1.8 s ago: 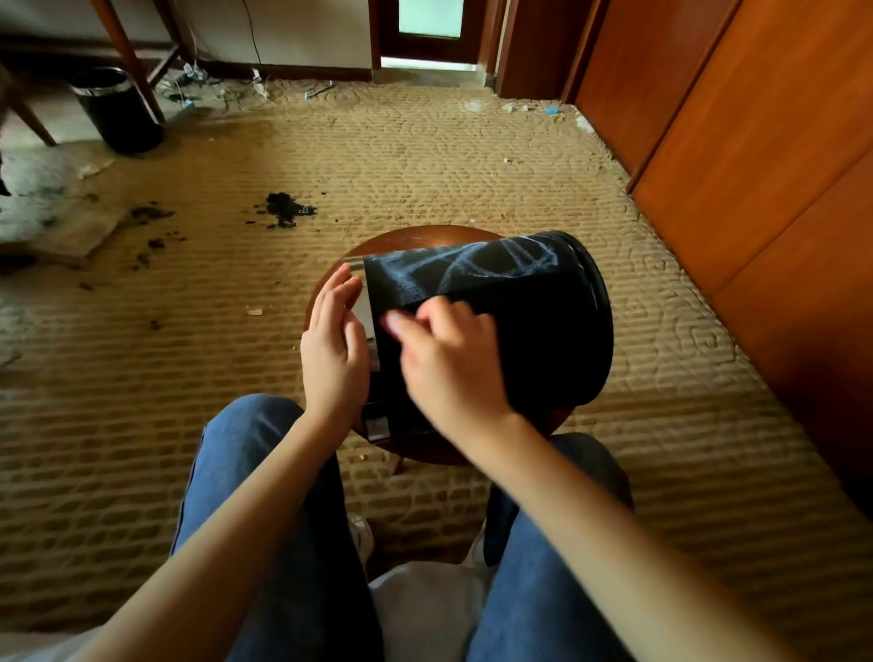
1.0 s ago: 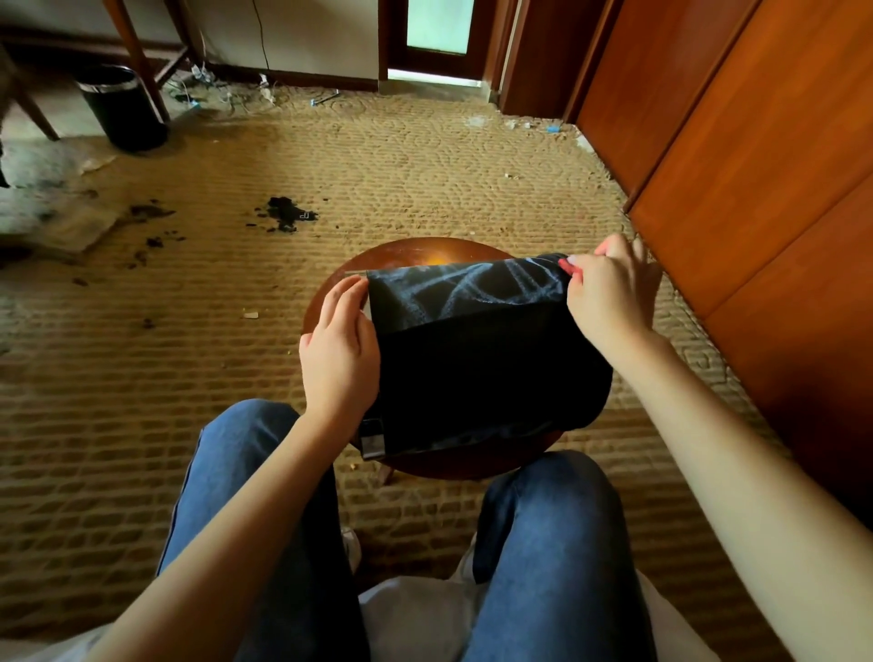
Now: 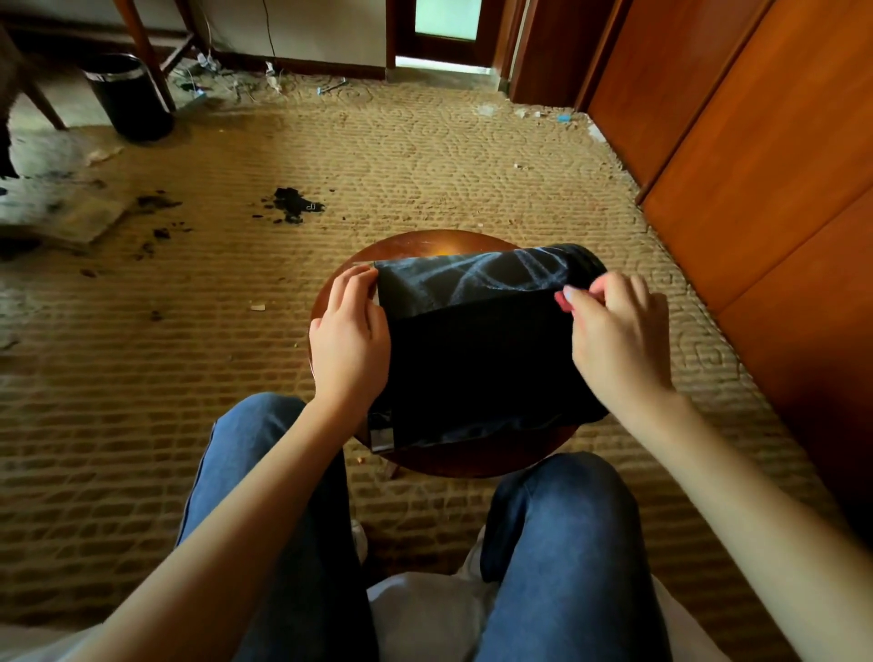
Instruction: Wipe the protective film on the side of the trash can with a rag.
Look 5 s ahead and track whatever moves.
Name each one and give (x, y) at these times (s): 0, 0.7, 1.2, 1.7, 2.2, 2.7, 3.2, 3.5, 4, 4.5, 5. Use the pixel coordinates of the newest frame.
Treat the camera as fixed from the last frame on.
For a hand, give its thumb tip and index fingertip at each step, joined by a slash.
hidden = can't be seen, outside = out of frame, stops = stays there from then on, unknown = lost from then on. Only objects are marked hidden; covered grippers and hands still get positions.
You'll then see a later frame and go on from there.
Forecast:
red rag: (563, 300) (573, 264) (569, 278) (513, 305) (452, 336) (397, 343) (467, 296) (461, 345) (391, 363) (512, 292) (424, 317)
left hand: (368, 301)/(377, 271) (368, 310)/(376, 276) (368, 310)/(377, 276) (365, 308)/(377, 276) (366, 308)/(378, 277) (365, 311)/(377, 279) (361, 310)/(377, 279) (354, 307)/(378, 281) (351, 285)/(375, 262) (352, 299)/(378, 273) (351, 327)/(376, 290)
right hand: (582, 295)/(574, 299) (587, 255)/(585, 259) (585, 270)/(591, 279) (535, 304)/(523, 307) (472, 341)/(457, 339) (421, 350)/(415, 355) (482, 323)/(473, 314) (482, 354)/(461, 342) (395, 362)/(385, 355) (518, 298)/(493, 289) (441, 323)/(417, 315)

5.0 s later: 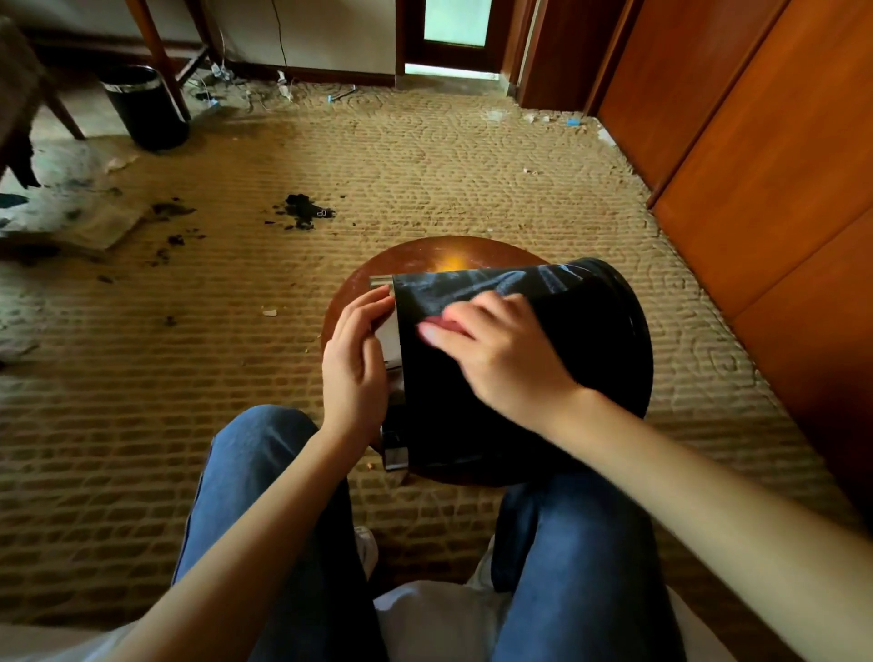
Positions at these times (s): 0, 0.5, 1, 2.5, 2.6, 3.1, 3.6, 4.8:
red rag: (441, 326) (410, 324) (456, 318) (600, 301) (607, 303) (623, 308) (551, 324) (536, 315)
right hand: (457, 332)/(433, 324) (417, 336)/(397, 333) (469, 324)/(445, 323) (624, 316)/(596, 302) (623, 313)/(600, 299) (637, 316)/(614, 302) (570, 332)/(547, 314) (559, 325)/(537, 314)

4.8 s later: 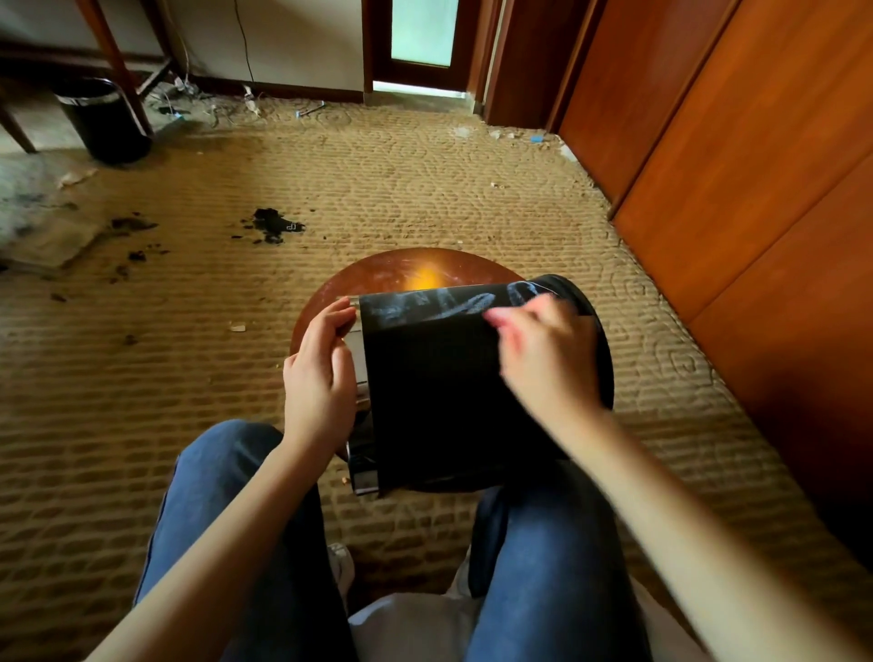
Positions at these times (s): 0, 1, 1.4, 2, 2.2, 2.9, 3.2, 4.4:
red rag: (496, 321) (382, 329) (575, 310) (578, 304) (402, 326) (521, 315) (566, 311) (380, 347)
left hand: (336, 344)/(354, 305) (336, 354)/(354, 315) (339, 352)/(356, 312) (339, 354)/(356, 312) (337, 354)/(355, 313) (337, 353)/(354, 315) (336, 352)/(355, 311) (342, 318)/(367, 300)
right hand: (518, 329)/(498, 319) (404, 347)/(392, 344) (595, 321)/(577, 315) (586, 305)/(569, 294) (413, 329)/(406, 321) (363, 340)/(363, 348) (569, 307)/(558, 300) (379, 348)/(361, 342)

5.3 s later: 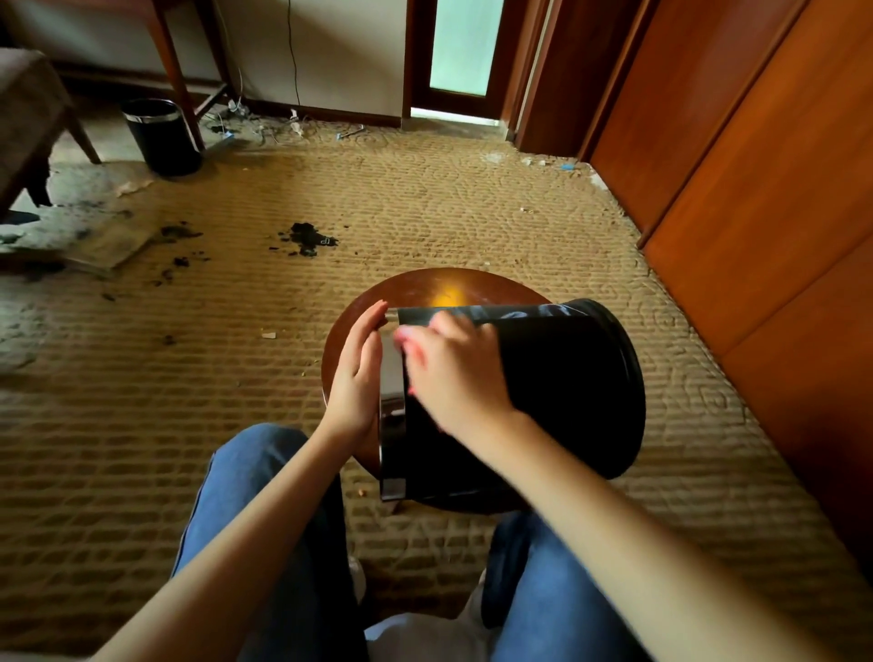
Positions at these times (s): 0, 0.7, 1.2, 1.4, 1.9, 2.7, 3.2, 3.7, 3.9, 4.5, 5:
black trash can with silver rim and chalky scribbles: (511, 399) (508, 409) (508, 407) (507, 407) (512, 407) (510, 412) (506, 404) (503, 388) (495, 374) stops
red rag: (409, 347) (469, 341) (387, 351) (570, 348) (395, 352) (505, 340) (632, 347) (621, 335) (619, 332) (583, 295) (573, 286)
left hand: (377, 334)/(386, 304) (377, 344)/(384, 310) (376, 349)/(386, 315) (377, 349)/(384, 315) (372, 352)/(382, 319) (376, 353)/(381, 319) (377, 316)/(382, 335) (375, 306)/(379, 340) (373, 314)/(376, 344) (374, 313)/(379, 284) (379, 328)/(385, 298)
right hand: (414, 345)/(405, 343) (466, 330)/(452, 315) (386, 338)/(381, 332) (562, 329)/(544, 319) (393, 343)/(385, 328) (505, 338)/(488, 323) (618, 312)/(609, 321) (621, 307)/(616, 300) (619, 297)/(616, 297) (591, 302)/(590, 296) (587, 291)/(569, 285)

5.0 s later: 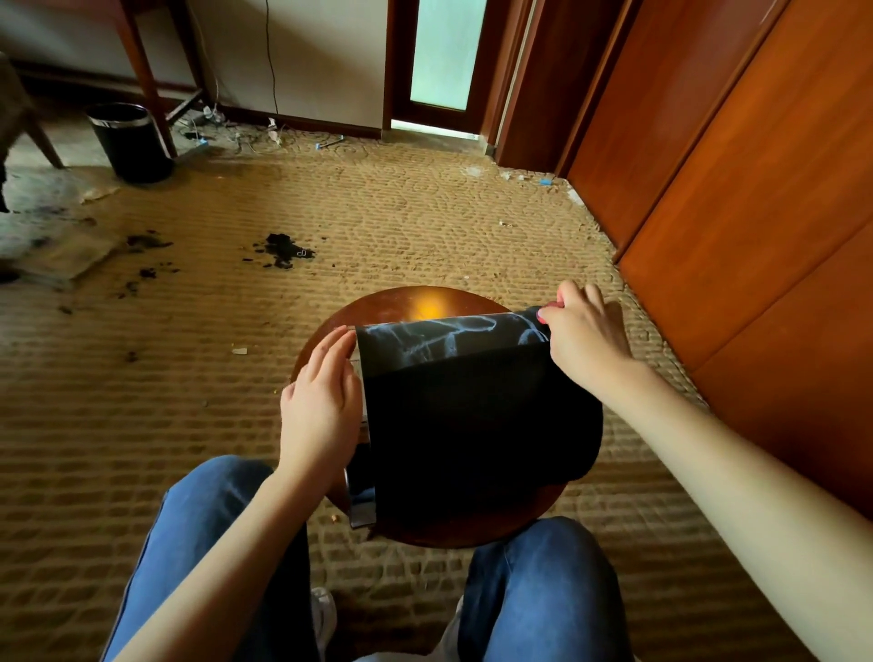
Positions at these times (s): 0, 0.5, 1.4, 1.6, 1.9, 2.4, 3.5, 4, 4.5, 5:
red rag: (546, 314) (549, 324) (538, 320) (563, 355) (527, 322) (530, 330) (524, 358) (520, 364) (497, 331) (481, 325)
left hand: (344, 360)/(352, 327) (346, 354)/(354, 324) (351, 362)/(356, 332) (350, 358)/(356, 330) (353, 369)/(357, 335) (351, 364)/(355, 333) (347, 359)/(358, 334) (349, 356)/(354, 338) (348, 350)/(356, 334) (348, 370)/(358, 343)
right hand: (560, 320)/(542, 312) (567, 332)/(550, 321) (554, 329)/(528, 316) (590, 390)/(561, 370) (541, 316)/(512, 307) (544, 331)/(512, 322) (550, 384)/(512, 364) (549, 394)/(508, 360) (512, 348)/(484, 333) (496, 327)/(465, 316)

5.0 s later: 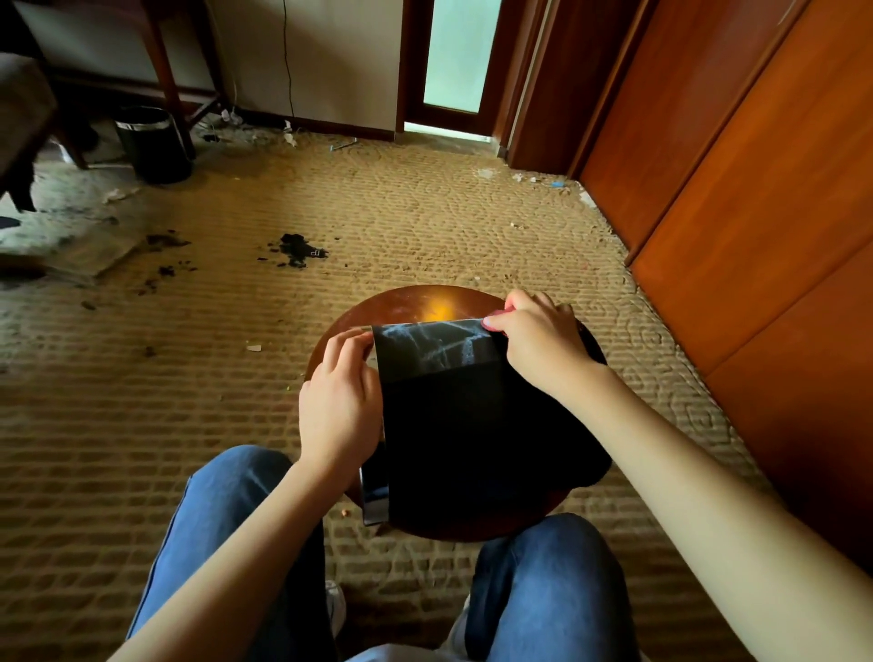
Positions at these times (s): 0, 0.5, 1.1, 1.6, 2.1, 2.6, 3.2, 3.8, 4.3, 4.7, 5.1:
red rag: (494, 321) (500, 332) (484, 327) (484, 348) (484, 364) (480, 386) (463, 371) (457, 363) (452, 378) (448, 383) (417, 338)
right hand: (509, 322)/(478, 312) (516, 345)/(485, 325) (500, 337)/(473, 321) (507, 363)/(473, 338) (517, 400)/(489, 367) (515, 420)/(477, 383) (495, 409)/(467, 376) (486, 405)/(459, 364) (486, 422)/(452, 384) (479, 414)/(448, 376) (435, 350)/(413, 337)

